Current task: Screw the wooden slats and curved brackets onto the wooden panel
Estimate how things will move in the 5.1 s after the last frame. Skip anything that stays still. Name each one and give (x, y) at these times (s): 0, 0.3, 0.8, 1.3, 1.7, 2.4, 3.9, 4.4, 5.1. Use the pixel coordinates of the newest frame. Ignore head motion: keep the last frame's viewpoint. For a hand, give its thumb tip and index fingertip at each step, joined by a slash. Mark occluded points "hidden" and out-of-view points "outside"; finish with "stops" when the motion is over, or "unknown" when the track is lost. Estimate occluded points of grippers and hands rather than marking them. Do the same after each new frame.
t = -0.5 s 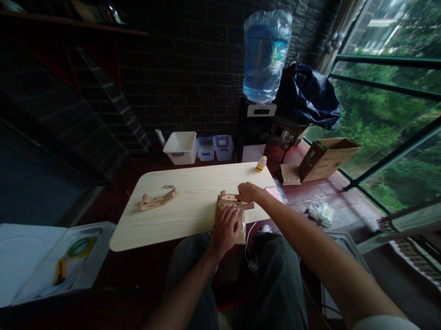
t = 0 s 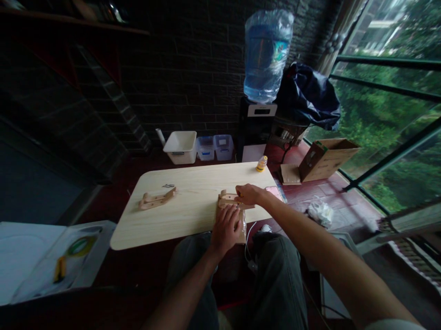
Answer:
right hand: (238, 199)/(239, 195) (236, 195)/(241, 192) (238, 198)/(239, 193) (239, 197)/(239, 194) (238, 197)/(239, 193) (241, 199)/(239, 194) (238, 194)/(235, 196) (245, 191)/(235, 194) (238, 194)/(236, 191)

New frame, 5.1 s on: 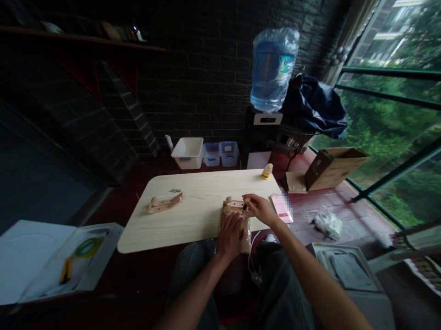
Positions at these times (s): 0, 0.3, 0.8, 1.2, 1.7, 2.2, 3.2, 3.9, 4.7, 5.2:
right hand: (245, 201)/(242, 198) (246, 207)/(245, 204) (243, 205)/(245, 201) (244, 208)/(243, 206) (244, 212)/(243, 204) (245, 208)/(246, 205) (246, 210)/(244, 202) (245, 211)/(244, 204) (245, 211)/(242, 206) (243, 208)/(244, 202)

